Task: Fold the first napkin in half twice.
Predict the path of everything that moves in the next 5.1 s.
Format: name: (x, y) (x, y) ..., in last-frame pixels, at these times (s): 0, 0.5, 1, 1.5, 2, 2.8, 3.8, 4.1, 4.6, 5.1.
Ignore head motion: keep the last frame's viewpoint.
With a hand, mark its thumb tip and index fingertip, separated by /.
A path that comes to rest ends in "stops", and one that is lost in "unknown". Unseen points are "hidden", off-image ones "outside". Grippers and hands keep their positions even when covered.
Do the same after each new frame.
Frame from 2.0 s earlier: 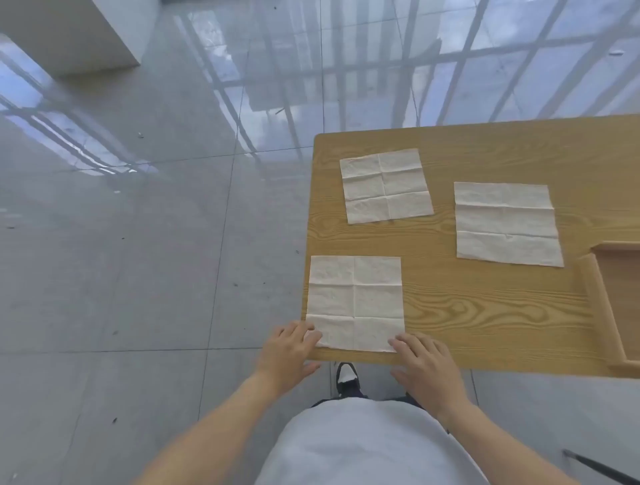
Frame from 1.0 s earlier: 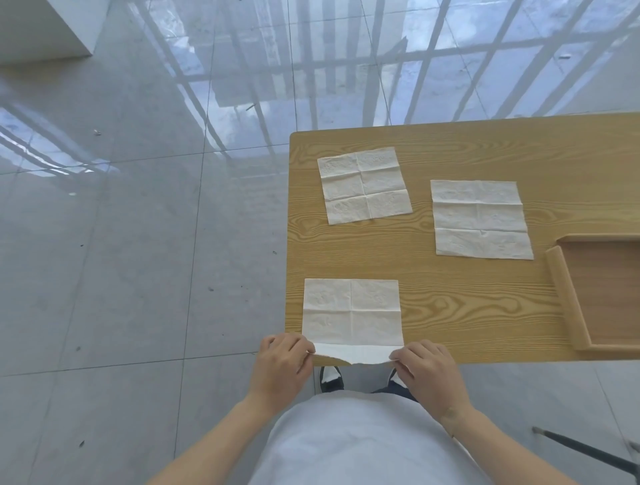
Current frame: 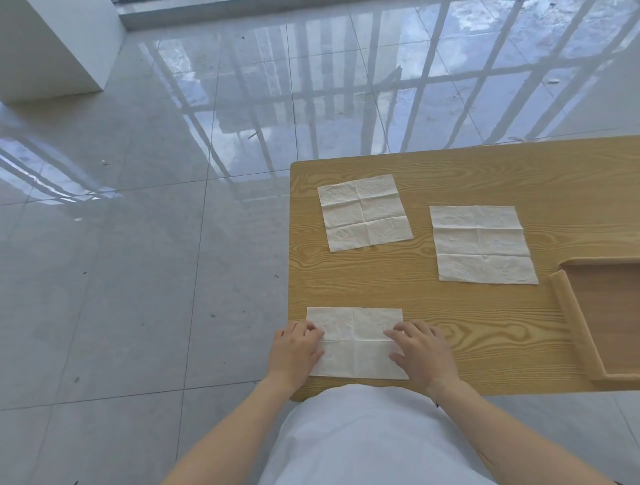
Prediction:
white paper napkin: (355, 343) (356, 344) (355, 321) (353, 343) (354, 342) (354, 342) (352, 342) (370, 341) (389, 341) (367, 309)
left hand: (322, 344)/(322, 330) (320, 334)/(322, 334) (315, 319)/(314, 324) (301, 372)/(313, 362) (351, 359)/(343, 327) (322, 358)/(311, 324) (311, 339)/(309, 331) (350, 334)/(344, 323) (397, 338)/(385, 327) (363, 356)/(362, 340)
right hand: (391, 350)/(385, 328) (390, 340)/(389, 337) (401, 327)/(400, 326) (397, 371)/(396, 352) (359, 357)/(365, 328) (384, 353)/(394, 320) (420, 349)/(426, 319) (419, 349)/(426, 319) (419, 350)/(426, 319) (409, 358)/(412, 331)

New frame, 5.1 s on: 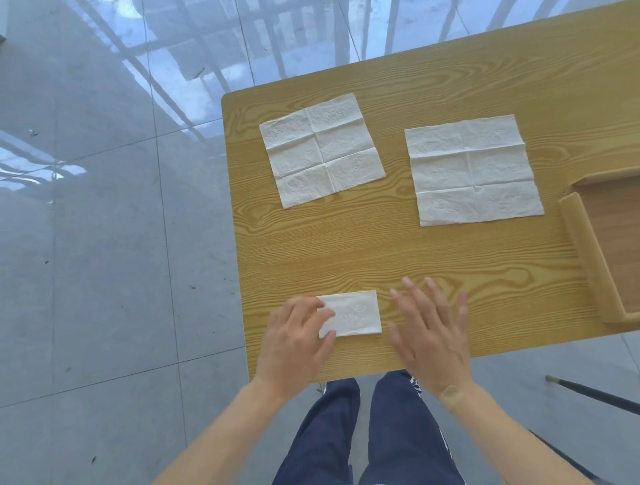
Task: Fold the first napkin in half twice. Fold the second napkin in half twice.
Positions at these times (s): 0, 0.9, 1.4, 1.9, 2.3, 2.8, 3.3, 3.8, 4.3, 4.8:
white paper napkin: (472, 170) (472, 170) (472, 170) (472, 170) (472, 170) (471, 175) (479, 193) (476, 206) (466, 211) (463, 213)
left hand: (332, 334)/(331, 315) (335, 332)/(330, 289) (367, 313)/(364, 295) (426, 259)/(417, 247) (442, 232)/(432, 221) (428, 235)/(432, 230) (450, 235)/(449, 236) (437, 238)/(438, 241) (419, 215)/(416, 217) (425, 220)/(420, 210)
right hand: (389, 327)/(391, 294) (371, 320)/(367, 282) (432, 311)/(432, 303) (509, 256)/(502, 249) (545, 222)/(534, 221) (552, 226)/(546, 221) (540, 258)/(533, 230) (531, 230)/(534, 230) (520, 200)/(512, 197) (520, 217)/(514, 207)

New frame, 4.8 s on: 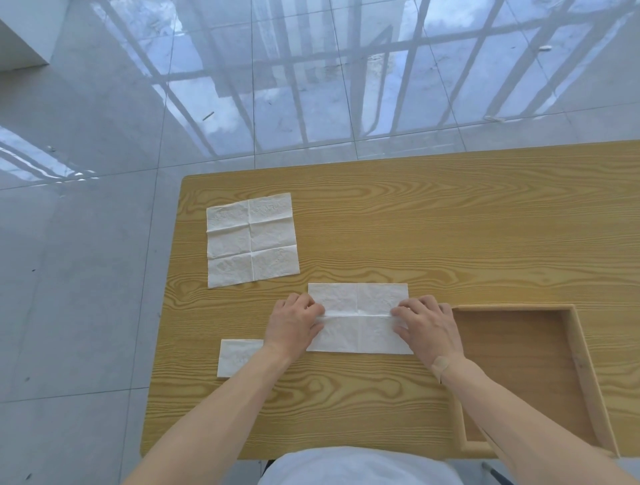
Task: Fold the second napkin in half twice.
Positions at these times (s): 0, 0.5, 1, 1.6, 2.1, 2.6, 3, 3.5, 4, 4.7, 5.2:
white paper napkin: (358, 318) (359, 314) (346, 310) (342, 326) (342, 326) (342, 326) (344, 328) (343, 328) (359, 328) (372, 326) (361, 327)
left hand: (322, 321)/(321, 310) (315, 306)/(316, 308) (300, 323)/(299, 323) (333, 350)/(327, 321) (331, 344)/(319, 313) (322, 340)/(308, 307) (305, 332)/(307, 304) (303, 329)/(297, 323) (343, 325)/(335, 320) (385, 321)/(367, 320) (337, 319)/(331, 304)
right hand: (402, 331)/(399, 321) (399, 313)/(399, 313) (396, 330)/(395, 328) (352, 352)/(359, 320) (358, 344)/(368, 312) (365, 354)/(389, 317) (361, 388)/(401, 335) (358, 398)/(400, 333) (360, 399)/(402, 333) (359, 398)/(402, 332) (370, 351)/(398, 313)

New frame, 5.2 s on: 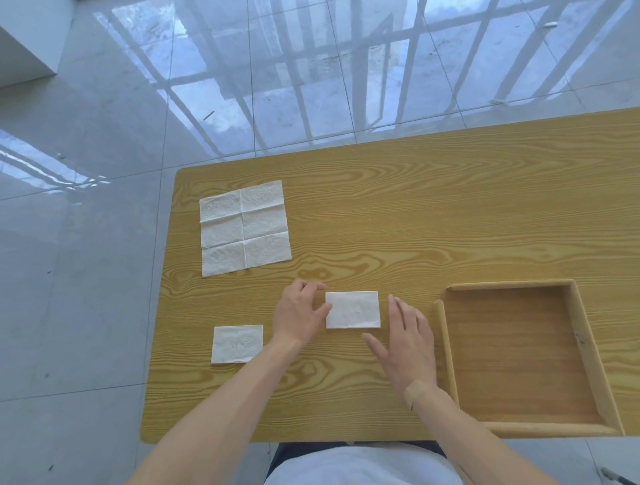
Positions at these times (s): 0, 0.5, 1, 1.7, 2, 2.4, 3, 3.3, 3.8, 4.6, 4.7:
white paper napkin: (353, 310) (352, 310) (349, 314) (350, 327) (341, 334) (305, 344) (235, 348) stops
left hand: (329, 303)/(323, 288) (333, 303)/(327, 292) (327, 315)/(330, 309) (326, 331)/(326, 327) (319, 335)/(316, 336) (279, 343)/(280, 343) (214, 346)/(212, 347) (214, 343)/(211, 344) (217, 343)/(211, 345) (215, 338)/(208, 346) (211, 333)/(206, 337)
right hand: (363, 333)/(391, 295) (365, 307)/(366, 287) (369, 320)/(367, 315) (370, 332)/(370, 328) (362, 338)/(366, 341) (325, 347)/(325, 346) (255, 347)/(257, 348) (254, 345)/(255, 345) (256, 343)/(256, 343) (254, 336)/(262, 334) (260, 321)/(265, 319)

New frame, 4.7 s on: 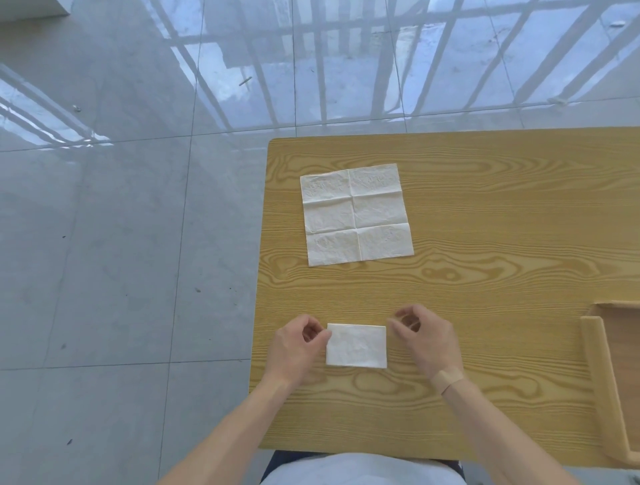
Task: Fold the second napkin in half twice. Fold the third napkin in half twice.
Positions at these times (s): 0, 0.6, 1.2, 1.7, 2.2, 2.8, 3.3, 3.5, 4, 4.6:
white paper napkin: (355, 214) (356, 214) (359, 235) (356, 256) (356, 255) (355, 255) (354, 256) (354, 256) (354, 256) (359, 225)
left hand: (330, 331)/(324, 335) (316, 268)/(312, 256) (317, 277)/(316, 276) (315, 297)/(313, 296) (315, 274)/(312, 268) (307, 262)/(303, 258) (314, 260)/(311, 247) (315, 259)/(311, 251) (314, 254)/(312, 253) (309, 227)/(309, 229)
right hand: (388, 323)/(394, 321) (404, 260)/(405, 248) (397, 289)/(403, 268) (407, 292)/(406, 291) (400, 272)/(400, 271) (405, 262)/(407, 253) (398, 264)/(399, 248) (396, 263)/(397, 254) (396, 257)/(399, 257) (411, 230)/(413, 229)

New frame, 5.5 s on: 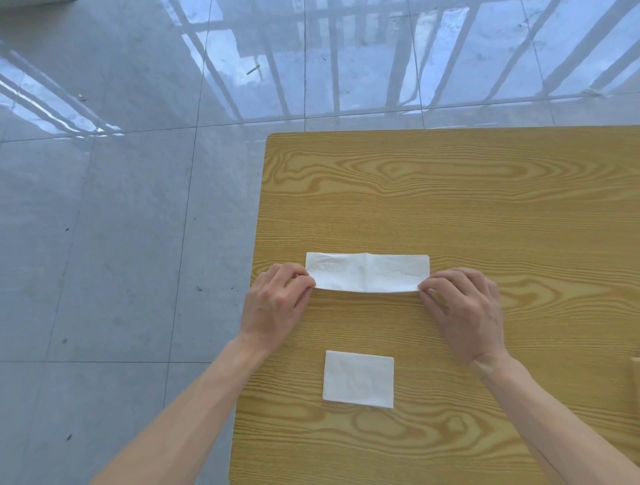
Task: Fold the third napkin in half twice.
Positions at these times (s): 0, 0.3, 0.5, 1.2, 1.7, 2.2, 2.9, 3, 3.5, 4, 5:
white paper napkin: (367, 273) (370, 274) (368, 281) (367, 277) (367, 277) (367, 277) (367, 277) (367, 277) (367, 277) (367, 278) (398, 275)
left hand: (308, 285)/(309, 285) (309, 272)/(312, 269) (311, 262)/(313, 261) (361, 296)/(353, 265) (374, 304)/(360, 262) (327, 294)/(314, 256) (323, 280)/(319, 244) (322, 278)/(319, 241) (321, 281)/(319, 259) (327, 279)/(322, 254) (398, 261)/(397, 238)
right hand: (425, 291)/(426, 289) (428, 280)/(430, 277) (425, 269)/(427, 268) (387, 293)/(393, 264) (372, 300)/(381, 261) (402, 295)/(416, 257) (429, 327)/(452, 288) stops

